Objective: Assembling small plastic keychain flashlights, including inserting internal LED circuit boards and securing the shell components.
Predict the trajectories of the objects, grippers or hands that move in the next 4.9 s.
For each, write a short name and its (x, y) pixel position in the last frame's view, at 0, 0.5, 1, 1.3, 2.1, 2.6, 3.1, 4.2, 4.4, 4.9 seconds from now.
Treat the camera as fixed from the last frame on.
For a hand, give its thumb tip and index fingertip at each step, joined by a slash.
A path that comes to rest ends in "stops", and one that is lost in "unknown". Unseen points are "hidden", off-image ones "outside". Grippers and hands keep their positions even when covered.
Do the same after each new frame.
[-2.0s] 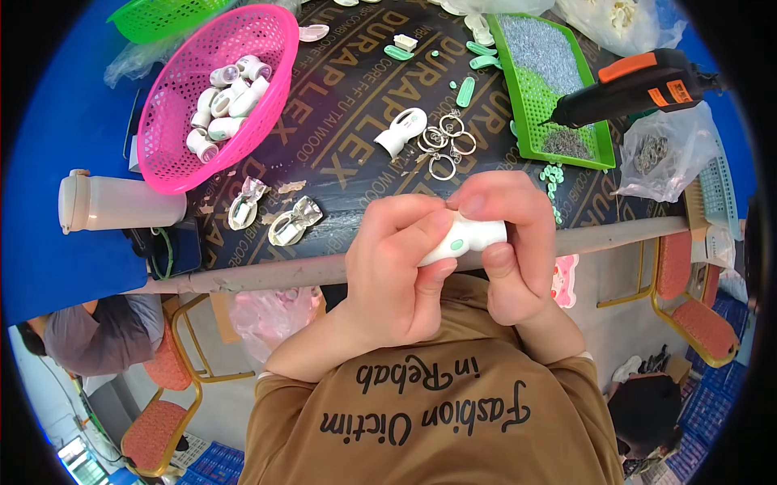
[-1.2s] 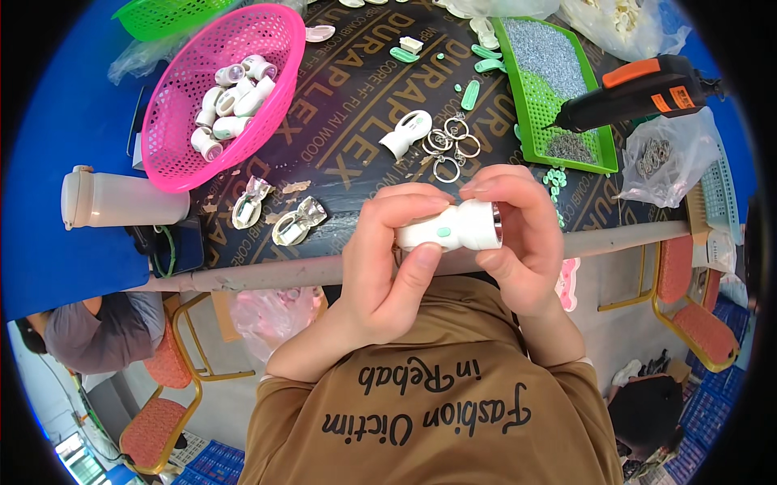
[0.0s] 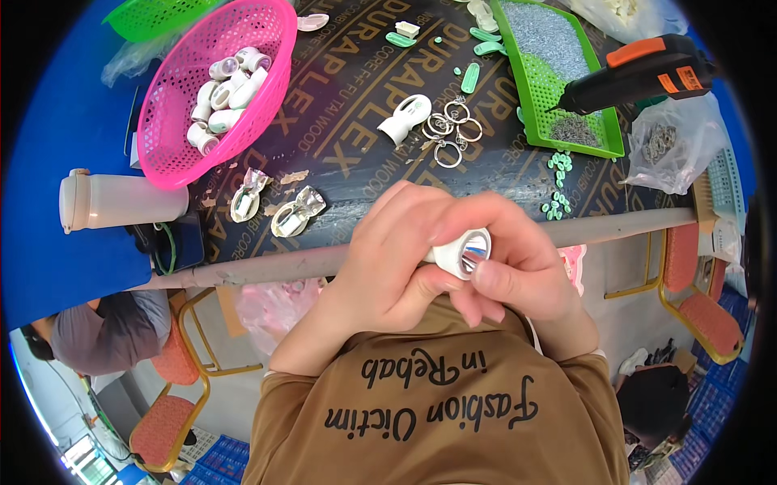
white keychain flashlight: (455, 253) (454, 254) (431, 250) (450, 268) (450, 246) (452, 228) (460, 220) (431, 190) (438, 196) (426, 194)
black and orange electric screwdriver: (636, 74) (636, 74) (636, 74) (636, 74) (636, 74) (636, 74) (636, 74) (636, 73) (632, 70) (654, 37)
left hand: (466, 279)/(460, 215) (470, 266)/(463, 205) (401, 276)/(468, 217) (393, 241)/(488, 233) (417, 196)/(490, 230) (457, 258)/(449, 197) (458, 243)/(447, 188) (419, 170)/(460, 158) (458, 197)/(470, 167) (437, 189)/(454, 181)
right hand: (476, 273)/(436, 238) (483, 260)/(461, 244) (457, 317)/(464, 194) (457, 325)/(421, 216) (509, 209)/(431, 189) (489, 236)/(464, 177) (498, 228)/(475, 186) (615, 100)/(640, 60) (600, 99)/(605, 47) (660, 24)/(630, 2)

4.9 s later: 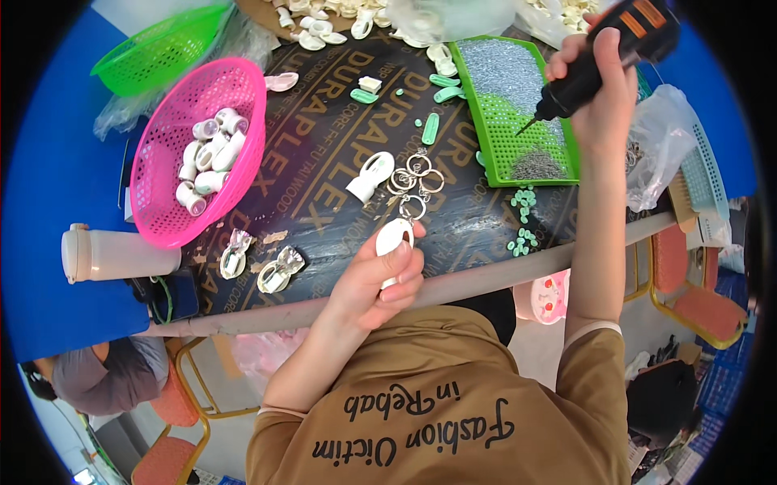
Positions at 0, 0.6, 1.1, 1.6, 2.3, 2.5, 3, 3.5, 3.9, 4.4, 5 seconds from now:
white keychain flashlight: (393, 247) (396, 245) (396, 247) (398, 244) (399, 245) (399, 243) (399, 244) (400, 247) (397, 246) (384, 241) (422, 263)
black and orange electric screwdriver: (603, 57) (576, 52) (570, 50) (566, 56) (463, 91) (446, 97) (419, 108) (436, 116) (608, 85) (589, 87) (587, 100)
left hand: (402, 242)/(419, 232) (404, 244)/(421, 231) (404, 246)/(422, 232) (421, 253)/(426, 229) (421, 253)/(425, 229) (422, 254)/(426, 230) (419, 253)/(422, 234) (421, 256)/(423, 234) (419, 246)/(428, 234) (343, 231)/(380, 197) (357, 254)/(365, 201)
right hand: (612, 38)/(582, 20) (547, 35)/(544, 35) (542, 36)/(537, 42) (651, 24)/outside (607, 9)/(397, 39) (550, 30)/(375, 59) (442, 129)/(336, 131) (540, 185)/(356, 141) (684, 151)/(488, 21) (579, 101)/(608, 97) (437, 304)/(466, 231)

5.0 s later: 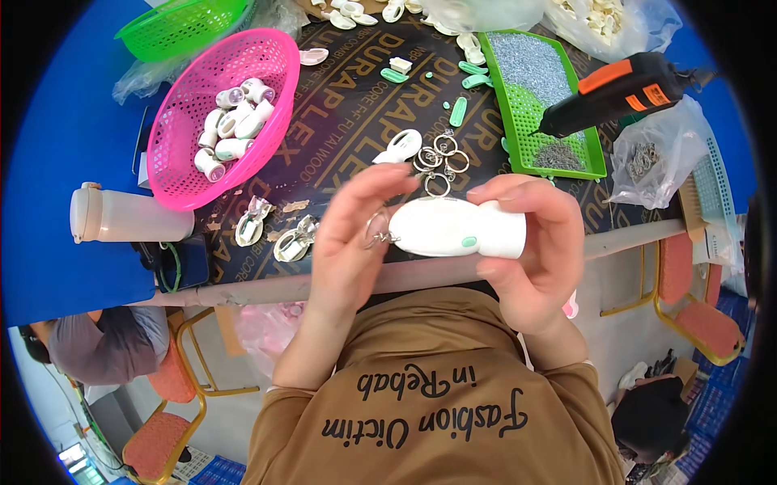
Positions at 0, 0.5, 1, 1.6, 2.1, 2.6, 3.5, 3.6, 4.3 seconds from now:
white keychain flashlight: (458, 229) (460, 248) (463, 259) (463, 258) (453, 251) (447, 233) (412, 251) (414, 250) (441, 250)
mint green battery cover: (458, 112) (458, 112) (458, 112) (458, 112) (458, 112) (458, 112) (458, 112) (458, 112) (473, 230)
left hand: (387, 221)/(397, 171) (451, 275)/(447, 222) (459, 280)/(460, 243) (459, 281)/(461, 248) (457, 290)/(429, 240) (444, 277)/(411, 225) (408, 272)/(404, 239) (413, 271)/(409, 240) (431, 271)/(427, 239)
right hand: (468, 272)/(503, 199) (466, 286)/(479, 213) (481, 288)/(485, 232) (486, 292)/(490, 239) (487, 284)/(482, 213) (486, 261)/(488, 202) (440, 252)/(438, 241) (446, 238)/(444, 227) (478, 237)/(463, 218)

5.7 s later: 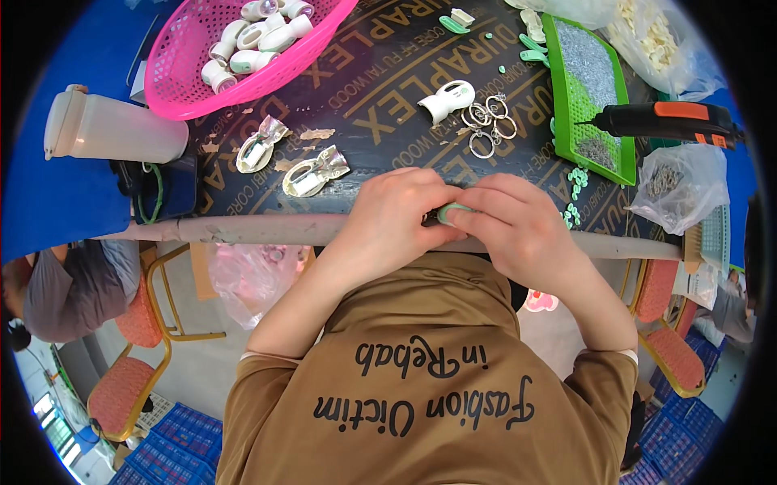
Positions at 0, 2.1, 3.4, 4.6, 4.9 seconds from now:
black and orange electric screwdriver: (665, 122) (665, 122) (664, 93) (711, 155) (711, 160)
left hand: (453, 230)/(458, 201) (451, 231)/(455, 194) (450, 239)/(451, 228) (588, 115)/(585, 115) (584, 125)/(584, 121)
right hand: (475, 235)/(465, 213) (468, 216)/(471, 170) (645, 79)/(640, 57) (733, 204)/(713, 135) (737, 185)/(707, 128)

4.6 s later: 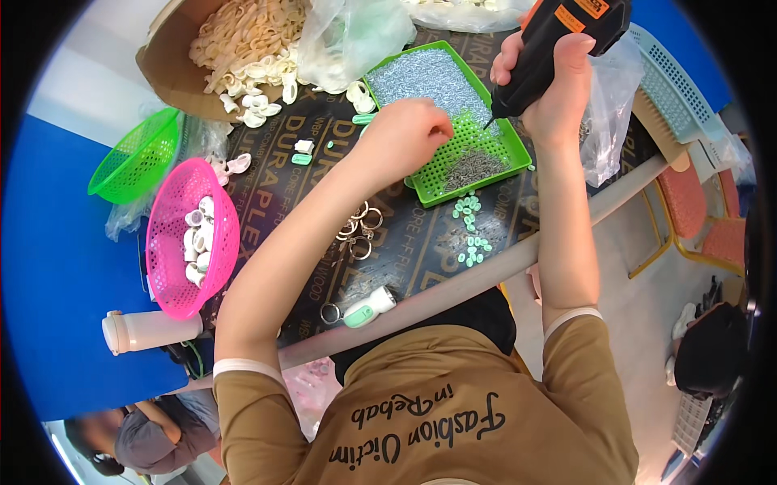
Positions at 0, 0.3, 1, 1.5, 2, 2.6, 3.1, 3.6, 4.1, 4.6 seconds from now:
white keychain flashlight: (370, 307) (370, 307) (370, 307) hidden hidden hidden (374, 302) (386, 297) stops
black and orange electric screwdriver: (559, 48) (572, 52) (567, 75) (430, 420) (393, 423) (407, 418) (407, 308) (338, 349) (348, 344) (339, 349)
mint green battery cover: (359, 315) (359, 315) (359, 315) hidden hidden hidden (363, 312) (373, 305) stops
tiny metal screw: hidden hidden hidden (283, 276) (273, 285) (258, 297) (367, 291) (319, 327) stops
left hand: (443, 140)/(442, 140) (459, 143)/(460, 138) (377, 206)/(364, 201) (274, 278)/(287, 274) (271, 291)/(272, 279) (278, 298)/(287, 262) (366, 323)/(350, 306) (380, 323)/(373, 311) (375, 327)/(370, 311) (380, 323)/(373, 312)
right hand: (625, 71)/(537, 25) (607, 39)/(535, 24) (666, 102)/(554, 25) outside outside outside (562, 481)/(384, 263) (446, 476)/(317, 313) (460, 452)/(336, 302) (442, 460)/(331, 306)

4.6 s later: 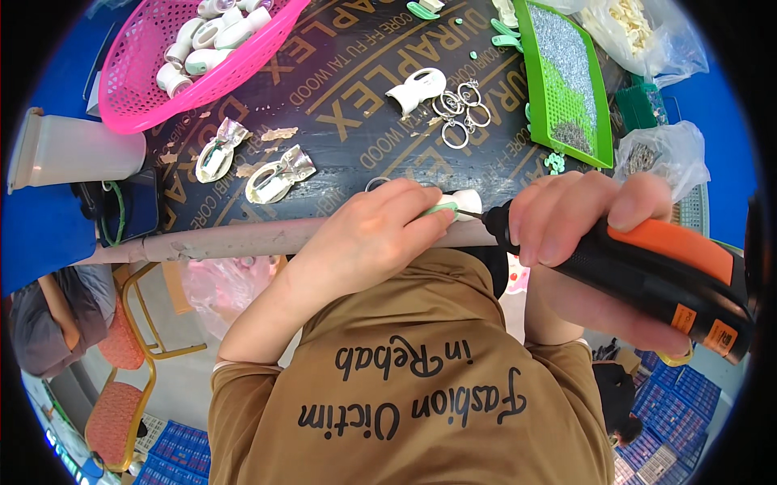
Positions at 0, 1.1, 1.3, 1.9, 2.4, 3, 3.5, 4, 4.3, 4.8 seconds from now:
white keychain flashlight: (452, 205) (451, 206) (446, 206) (500, 215) (510, 215) (502, 186) (502, 192) (503, 186) (496, 188) (487, 199)
black and orange electric screwdriver: (625, 261) (671, 217) (682, 143) (655, 91) (663, 101) stops
mint green battery cover: (442, 209) (443, 207) (433, 207) (476, 222) (485, 225) (480, 163) hidden hidden hidden hidden
tiny metal screw: (458, 210) hidden hidden (525, 224) (540, 224) hidden hidden hidden hidden hidden
left hand: (436, 232)/(444, 215) (439, 231)/(444, 215) (436, 230)/(441, 211) (476, 246)/(498, 162) (483, 257)/(526, 172) (496, 180)/(498, 154) (485, 161)/(510, 198) (492, 169)/(510, 197) (489, 167)/(511, 193) (502, 191)/(503, 203)
right hand: (660, 381)/(636, 207) (716, 316)/(706, 157) (719, 196)/(679, 101) (640, 87)/(632, 75) (616, 179)/(617, 144) (584, 203)/(536, 134) (576, 197)/(522, 155) (591, 201)/(519, 106) (580, 189)/(509, 116) (544, 190)/(525, 140)

